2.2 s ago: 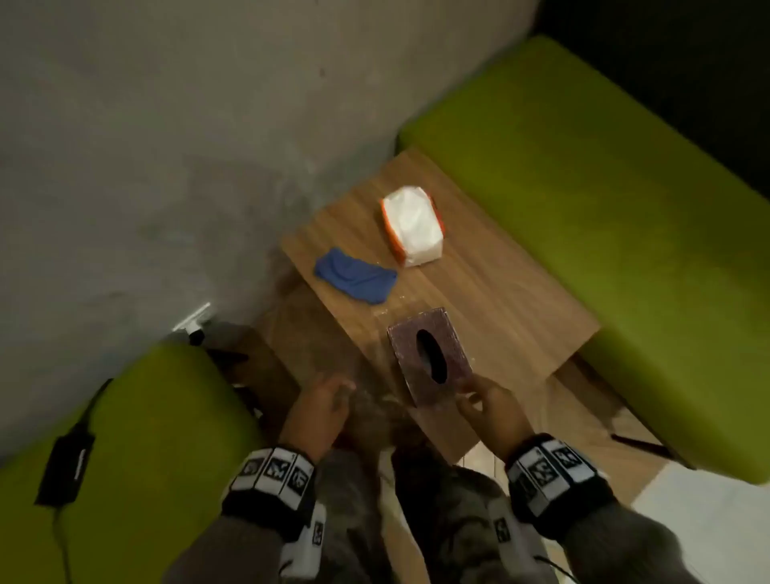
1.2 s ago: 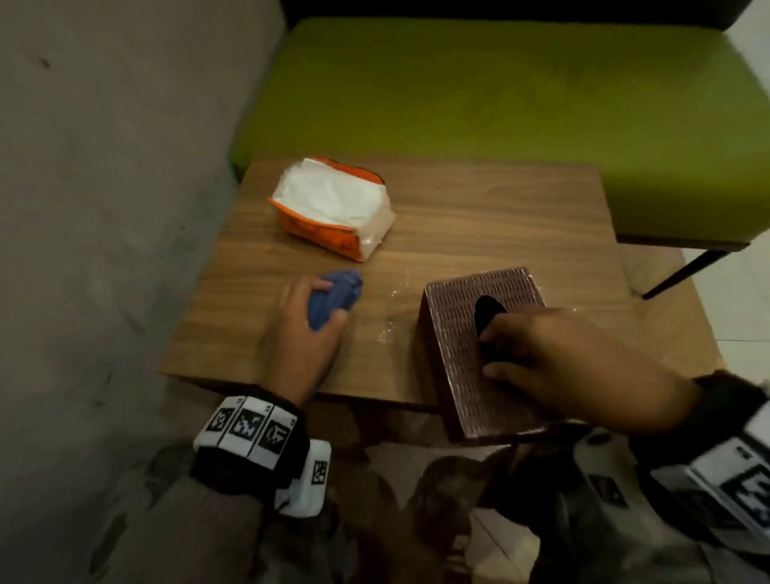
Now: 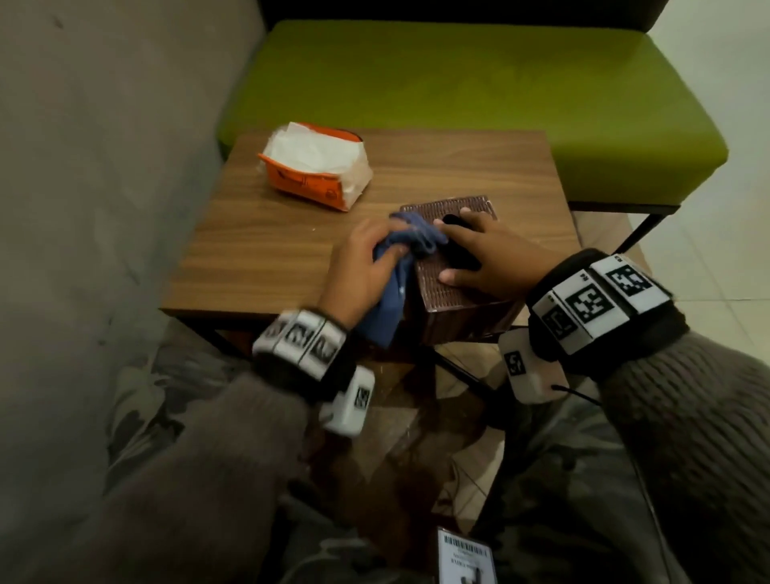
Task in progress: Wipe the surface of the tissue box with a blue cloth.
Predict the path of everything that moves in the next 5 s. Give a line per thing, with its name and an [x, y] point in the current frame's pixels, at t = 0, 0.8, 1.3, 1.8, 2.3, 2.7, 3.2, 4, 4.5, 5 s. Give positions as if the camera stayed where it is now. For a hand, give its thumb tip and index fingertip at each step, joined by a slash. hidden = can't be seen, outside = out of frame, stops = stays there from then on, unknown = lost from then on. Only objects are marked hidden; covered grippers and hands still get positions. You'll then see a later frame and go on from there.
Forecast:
brown woven tissue box: [461, 265] [456, 265] [458, 265] [451, 262] [440, 267] [444, 260] [441, 266] [434, 257] [435, 255] [428, 259]
blue cloth: [395, 271] [399, 289] [397, 271] [402, 284] [387, 271] [371, 292] [373, 291] [394, 293] [386, 307] [384, 298]
left hand: [401, 252]/[411, 232] [400, 273]/[418, 251] [400, 249]/[405, 227] [407, 270]/[413, 248] [385, 260]/[400, 244] [368, 263]/[361, 260] [366, 266]/[358, 254] [389, 291]/[388, 273] [379, 279]/[377, 262] [384, 271]/[380, 263]
right hand: [438, 275]/[436, 216] [440, 274]/[436, 217] [436, 270]/[436, 214] [433, 264]/[436, 209] [426, 275]/[419, 224] [403, 260]/[411, 216] [412, 267]/[412, 221] [416, 259]/[417, 214] stops

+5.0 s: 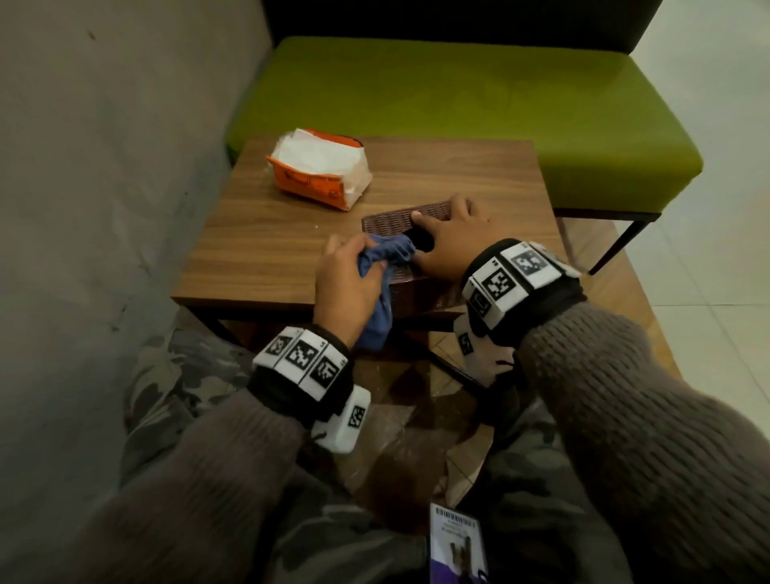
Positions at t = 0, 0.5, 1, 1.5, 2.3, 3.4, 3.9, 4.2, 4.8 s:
blue cloth: [381, 283] [369, 275] [354, 264] [392, 292] [397, 289] [371, 252] [368, 240] [349, 276] [383, 266]
left hand: [381, 261]/[377, 253] [359, 260]/[355, 250] [351, 249]/[348, 247] [387, 283]/[395, 261] [394, 278]/[405, 258] [370, 239]/[361, 233] [369, 235]/[380, 221] [351, 256]/[347, 251] [375, 272]/[381, 253]
right hand: [406, 253]/[416, 212] [412, 272]/[426, 233] [410, 264]/[424, 225] [419, 257]/[423, 223] [419, 249]/[420, 224] [411, 249]/[422, 223] [415, 270]/[409, 209] [404, 261]/[403, 212] [414, 242]/[401, 210]

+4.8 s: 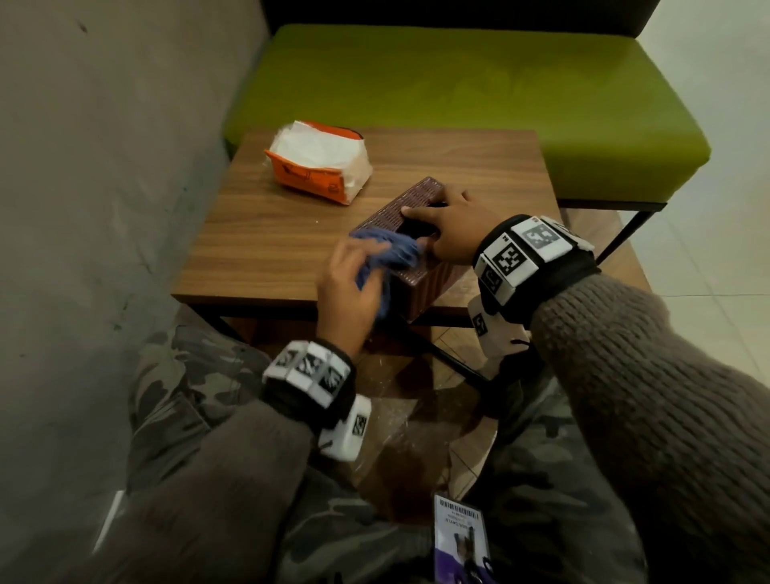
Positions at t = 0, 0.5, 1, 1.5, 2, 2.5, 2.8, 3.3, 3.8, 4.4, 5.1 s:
brown woven tissue box: [415, 241] [413, 241] [418, 244] [423, 243] [427, 226] [414, 229] [413, 224] [410, 228] stops
blue cloth: [385, 263] [401, 299] [370, 241] [387, 269] [405, 261] [393, 256] [425, 266] [386, 226] [425, 259] [376, 222] [381, 243]
left hand: [377, 268]/[383, 249] [390, 288]/[404, 264] [365, 236]/[370, 226] [392, 260]/[397, 250] [409, 255]/[409, 246] [393, 253]/[402, 245] [421, 281]/[438, 262] [394, 241]/[398, 224] [429, 279]/[439, 257] [381, 228]/[388, 208] [380, 257]/[394, 237]
right hand: [416, 237]/[403, 204] [415, 238]/[404, 205] [418, 239]/[402, 204] [439, 240]/[414, 205] [390, 276]/[492, 219] [395, 293]/[491, 214] [406, 288]/[490, 187] [409, 291]/[464, 213] [410, 283]/[461, 209] [404, 286]/[462, 209] [411, 290]/[461, 207]

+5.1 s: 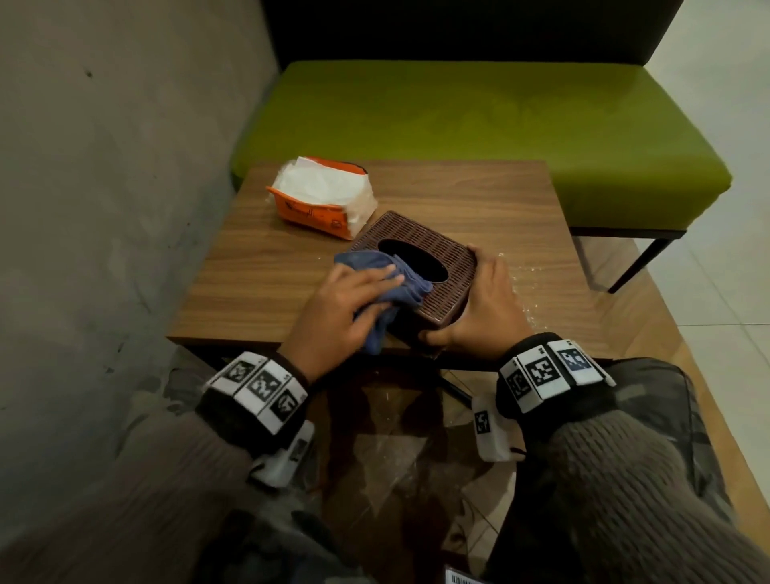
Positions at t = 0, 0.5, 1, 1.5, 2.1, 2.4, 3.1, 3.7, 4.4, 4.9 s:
brown woven tissue box: [411, 270] [416, 266] [425, 279] [419, 283] [406, 269] [400, 273] [400, 271] [408, 274] [405, 272] [402, 278]
blue cloth: [385, 287] [388, 301] [397, 284] [384, 333] [404, 295] [410, 317] [389, 298] [362, 262] [381, 291] [362, 291]
left hand: [383, 302]/[399, 279] [389, 309]/[395, 286] [398, 305]/[408, 278] [382, 334]/[400, 309] [404, 307]/[396, 294] [400, 323]/[412, 302] [386, 301]/[385, 292] [364, 258]/[368, 243] [399, 279]/[394, 279] [386, 276]/[381, 272]
right hand: [417, 336]/[470, 245] [466, 268]/[492, 231] [439, 261]/[476, 238] [435, 262]/[472, 237] [392, 347]/[481, 266] [395, 343]/[480, 267] [397, 343]/[471, 270] [398, 340]/[463, 270] stops

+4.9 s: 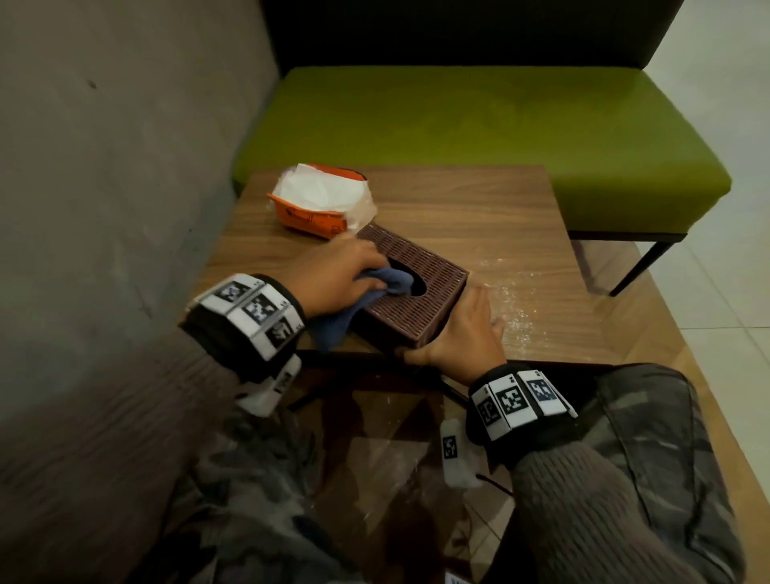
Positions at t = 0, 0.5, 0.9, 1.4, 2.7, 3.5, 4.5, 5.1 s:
brown woven tissue box: [401, 285] [395, 287] [394, 290] [403, 275] [380, 275] [382, 302] [380, 307] [403, 269]
blue cloth: [361, 299] [391, 316] [347, 306] [394, 319] [404, 294] [355, 320] [360, 264] [316, 365]
left hand: [385, 284]/[380, 280] [418, 290]/[402, 294] [375, 285]/[355, 284] [403, 276]/[389, 290] [406, 291]/[397, 291] [383, 307]/[373, 300] [359, 255]/[354, 254] [327, 269]/[327, 293]
right hand: [396, 352]/[463, 275] [403, 354]/[458, 275] [429, 323]/[462, 257] [380, 335]/[439, 262] [363, 350]/[439, 263] [385, 373]/[423, 261] [377, 376]/[427, 269] [371, 335]/[473, 262]

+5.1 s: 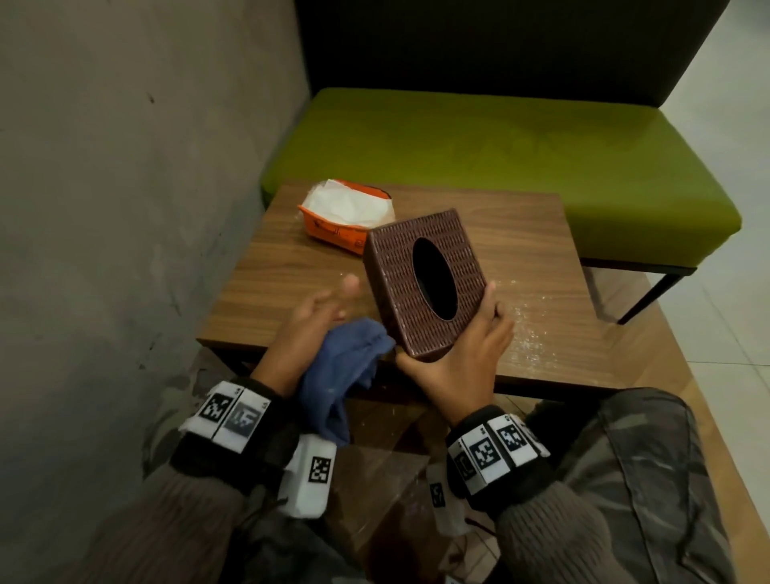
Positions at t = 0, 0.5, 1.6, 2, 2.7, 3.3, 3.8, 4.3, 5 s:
brown woven tissue box: [425, 284] [414, 267] [418, 285] [395, 286] [386, 282] [390, 293] [409, 305] [407, 288] [402, 316]
blue cloth: [340, 367] [340, 367] [390, 292] [417, 315] [441, 309] [441, 319] [406, 302] [440, 341] [398, 321]
left hand: [358, 279]/[353, 301] [395, 321]/[370, 233] [402, 282]/[385, 251] [417, 311]/[422, 271] [433, 312]/[450, 270] [435, 329]/[455, 294] [403, 283]/[405, 242] [426, 353]/[444, 313] [395, 322]/[403, 279]
right hand: [392, 343]/[491, 282] [398, 329]/[503, 239] [400, 330]/[471, 267] [407, 332]/[463, 272] [414, 323]/[456, 271] [417, 329]/[457, 282] [412, 348]/[465, 287] [417, 349]/[476, 279] [408, 372]/[463, 297]

